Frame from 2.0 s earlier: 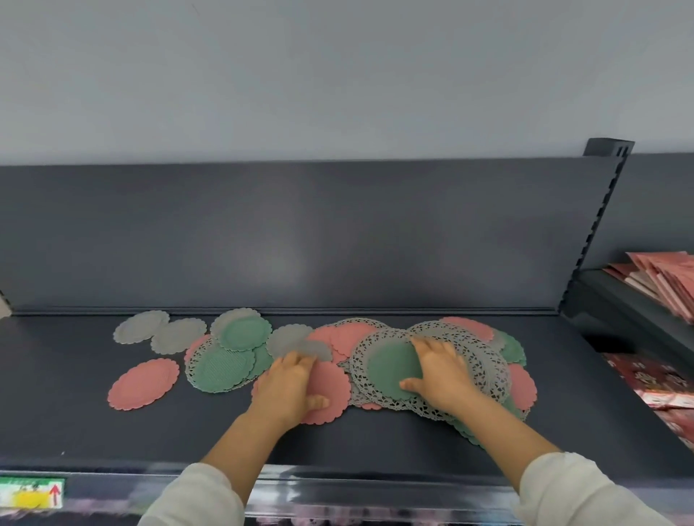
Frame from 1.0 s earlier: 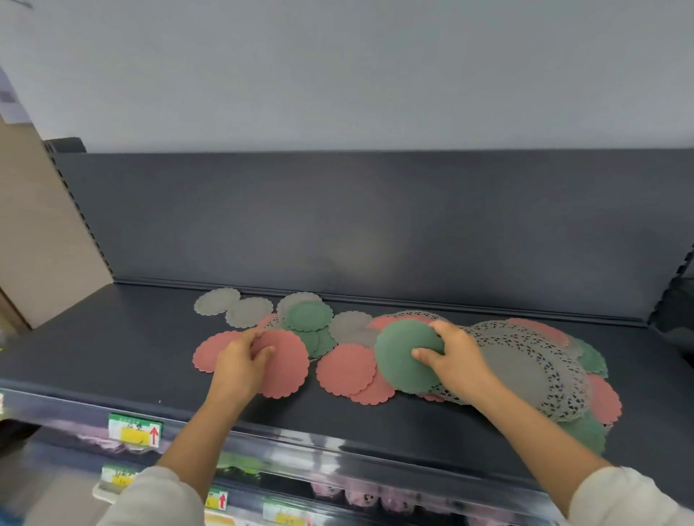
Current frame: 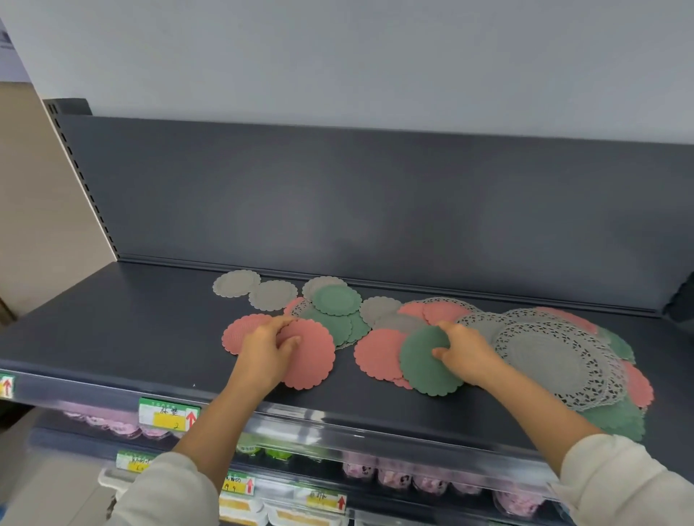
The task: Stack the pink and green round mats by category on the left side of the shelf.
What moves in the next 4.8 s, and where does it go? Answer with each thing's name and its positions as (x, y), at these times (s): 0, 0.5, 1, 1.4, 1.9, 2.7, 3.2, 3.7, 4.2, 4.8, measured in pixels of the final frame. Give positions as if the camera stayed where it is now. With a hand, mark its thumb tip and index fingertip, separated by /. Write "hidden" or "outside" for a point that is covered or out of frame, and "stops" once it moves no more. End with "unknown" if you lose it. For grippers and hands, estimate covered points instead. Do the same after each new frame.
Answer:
pink scalloped round mat: (305, 354) (371, 353) (380, 364) (377, 365) (296, 333) (84, 303) (106, 309) (91, 309) stops
pink scalloped round mat: (380, 354) (380, 354) (380, 354) (392, 339) (300, 329) (88, 300) (108, 307) hidden hidden hidden
green scalloped round mat: (432, 361) (470, 356) (484, 343) (489, 334) (433, 322) (167, 299) (160, 303) (163, 309) (168, 315) (168, 315)
left hand: (296, 332)/(293, 313) (371, 335)/(370, 316) (383, 372)/(383, 341) (379, 358)/(384, 329) (289, 320)/(291, 311) (70, 288)/(74, 277) (97, 295)/(93, 282) (133, 294)/(140, 284) (213, 299)/(222, 286) (263, 339)/(272, 305)
right hand: (434, 345)/(433, 324) (475, 343)/(471, 320) (484, 331)/(480, 320) (485, 325)/(483, 316) (428, 312)/(427, 305) (184, 293)/(188, 285) (178, 297)/(184, 289) (179, 302)/(189, 290) (273, 301)/(287, 288) (314, 309)/(336, 298)

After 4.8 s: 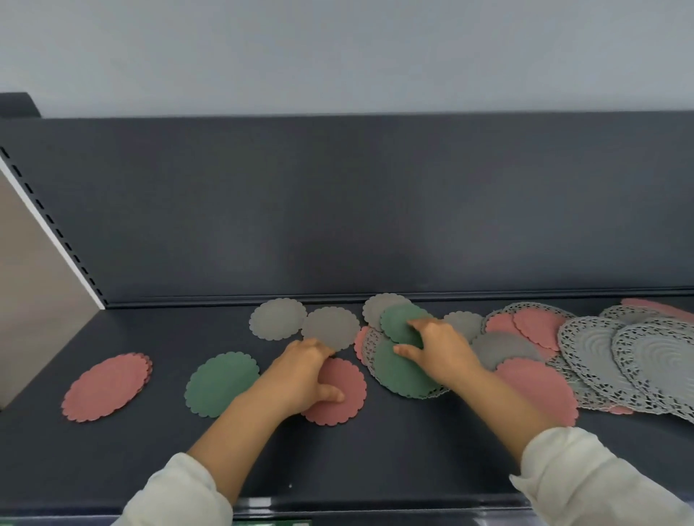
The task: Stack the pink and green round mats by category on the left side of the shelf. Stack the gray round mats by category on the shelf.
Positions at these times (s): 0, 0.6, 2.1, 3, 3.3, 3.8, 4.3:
pink scalloped round mat: (336, 392) (317, 384) (101, 374) (108, 382) stops
green scalloped round mat: (403, 323) (404, 311) (216, 353) (213, 384) stops
gray scalloped round mat: (278, 319) (278, 319) (278, 319) (278, 319) (278, 319) (291, 312) (280, 317)
left hand: (346, 394)/(337, 344) (305, 356)/(306, 352) (77, 364)/(77, 358) (202, 352)/(207, 332) (290, 354)/(291, 331) (305, 310)/(288, 298) (285, 315)/(260, 293)
right hand: (394, 344)/(410, 322) (421, 306)/(425, 324) (238, 372)/(224, 360) (270, 381)/(276, 363) (382, 365)/(384, 348) (395, 312)/(412, 302) (386, 323)/(410, 285)

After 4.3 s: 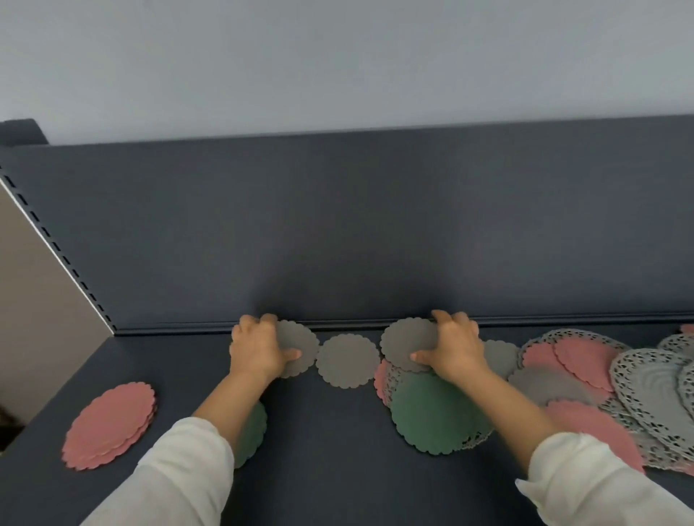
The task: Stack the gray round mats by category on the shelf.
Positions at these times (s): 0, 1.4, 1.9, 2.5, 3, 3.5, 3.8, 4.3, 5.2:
gray scalloped round mat: (293, 348) (291, 483) (291, 483) (291, 483) hidden hidden hidden hidden hidden
gray scalloped round mat: (348, 360) (346, 359) (310, 336) (344, 440) stops
gray scalloped round mat: (410, 344) (390, 397) (347, 427) hidden hidden hidden hidden hidden hidden
green scalloped round mat: (430, 413) (430, 413) (430, 413) (430, 413) (429, 410) (443, 367) (379, 331) (294, 344) (222, 439)
green scalloped round mat: hidden hidden hidden hidden hidden (462, 418) (459, 395) (467, 398) (244, 398)
left hand: (298, 344)/(272, 319) (354, 378)/(334, 324) (301, 321)/(304, 311) (343, 416)/(341, 385) (390, 404)/(389, 368) (413, 364)/(414, 363) (355, 334)/(359, 332) (267, 349)/(272, 347) (176, 443)/(170, 420)
right hand: (409, 353)/(434, 309) (391, 380)/(395, 371) (347, 413)/(359, 381) (452, 385)/(460, 366) (426, 421)/(458, 366) (458, 348)/(459, 349) (465, 401)/(461, 355) (464, 405)/(432, 359) (247, 376)/(258, 357)

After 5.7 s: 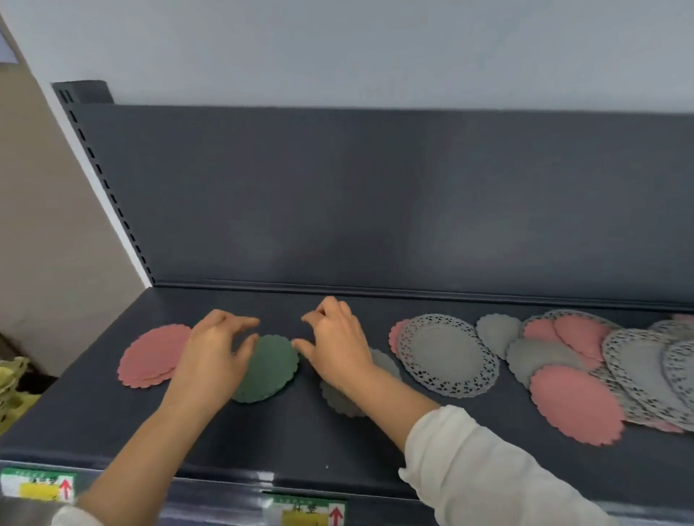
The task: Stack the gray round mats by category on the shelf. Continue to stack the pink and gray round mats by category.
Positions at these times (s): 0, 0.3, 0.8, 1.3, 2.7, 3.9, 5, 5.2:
gray scalloped round mat: (540, 358) (540, 358) (540, 358) (539, 338) (374, 373) stops
pink scalloped round mat: (576, 405) (576, 405) (598, 401) (605, 385) (400, 310) (137, 356) hidden hidden
pair of pink round mats: (570, 336) (570, 336) (570, 336) (570, 336) (570, 336) (570, 336) (556, 341) (553, 341)
left hand: (252, 336)/(256, 319) (379, 318)/(383, 306) (535, 368)/(526, 336) (530, 333)/(527, 312) (357, 358)/(358, 331) (119, 358)/(122, 335) (531, 362)/(512, 333) (520, 371)/(498, 343)
right hand: (295, 335)/(306, 311) (457, 334)/(457, 317) (568, 415)/(603, 366) (581, 371)/(585, 350) (427, 294)/(433, 281) (172, 332)/(195, 303) (567, 379)/(572, 324) (566, 372)/(570, 339)

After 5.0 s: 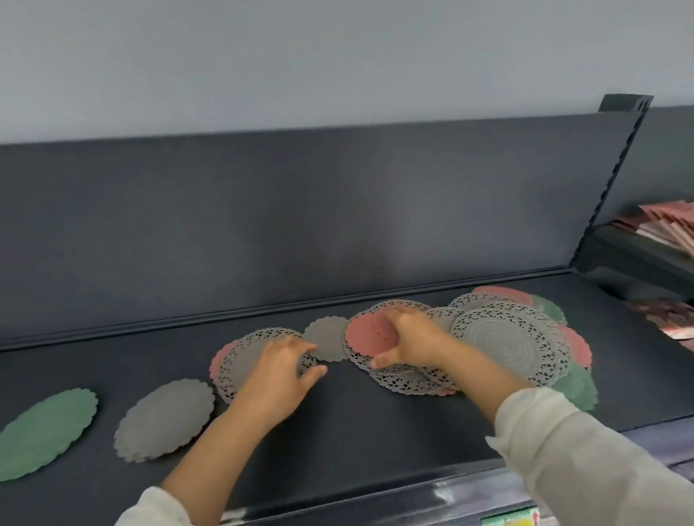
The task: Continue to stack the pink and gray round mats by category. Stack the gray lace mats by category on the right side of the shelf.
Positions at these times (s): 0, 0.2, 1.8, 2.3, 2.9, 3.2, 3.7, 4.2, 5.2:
pair of pink round mats: (374, 332) (372, 332) (362, 323) (387, 315) (431, 312) (439, 310) (435, 320) (444, 337) (402, 362)
gray lace mat: (504, 344) (504, 344) (507, 351) (518, 353) (673, 347) (662, 349) outside outside hidden
gray lace mat: hidden hidden hidden hidden (522, 346) (522, 346) (526, 345) (639, 312) outside
gray lace mat: (473, 302) (473, 302) (473, 302) (473, 302) (473, 302) (473, 302) (473, 302) (473, 302) (499, 327)
left hand: (326, 360)/(318, 334) (323, 369)/(311, 346) (362, 321)/(356, 297) (388, 311)/(382, 287) (437, 300)/(432, 279) (454, 303)/(448, 281) (463, 313)/(464, 297) (466, 334)/(452, 310) (412, 358)/(403, 332)
right hand: (368, 367)/(384, 314) (370, 361)/(386, 327) (493, 344)/(508, 308) (512, 336)/(530, 323) (684, 336)/outside (630, 359)/(668, 322) (529, 345)/(536, 313) (646, 298)/(655, 290) (517, 334)/(535, 312)

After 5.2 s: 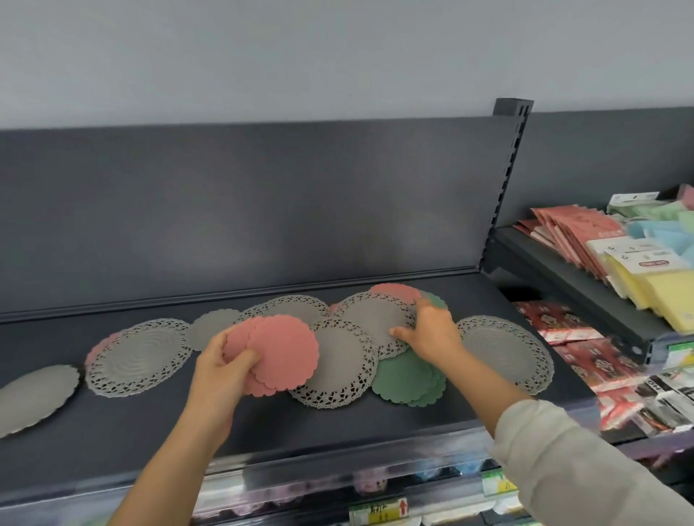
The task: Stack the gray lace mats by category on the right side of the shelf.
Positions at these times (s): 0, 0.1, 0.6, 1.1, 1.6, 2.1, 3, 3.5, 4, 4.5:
pair of pink round mats: (271, 354) (267, 356) (297, 345) (320, 336) (255, 340) (245, 343) (320, 333) (285, 348) (298, 347) (301, 354)
gray lace mat: (375, 323) (376, 319) (426, 289) (498, 351) (500, 353) (500, 353) hidden hidden hidden hidden
gray lace mat: (335, 362) (335, 362) (335, 362) (335, 362) (335, 362) (326, 358) (513, 355) stops
bunch of green round mats: (408, 379) (408, 379) (408, 379) (408, 379) (408, 379) (408, 379) (408, 379) (408, 366) (436, 327) (426, 374)
left hand: (257, 349)/(253, 324) (252, 350)/(249, 326) (283, 334)/(281, 315) (307, 323)/(304, 305) (237, 331)/(234, 311) (225, 335)/(222, 317) (305, 322)/(302, 303) (267, 339)/(262, 321) (279, 336)/(275, 320) (284, 344)/(280, 329)
right hand: (385, 330)/(413, 309) (386, 328)/(408, 291) (451, 284)/(454, 275) (532, 360)/(556, 340) (340, 342)/(354, 309) (340, 327)/(342, 308) (439, 345)/(451, 313) (392, 368)/(404, 325) (423, 315)/(429, 306) (415, 376)/(429, 343)

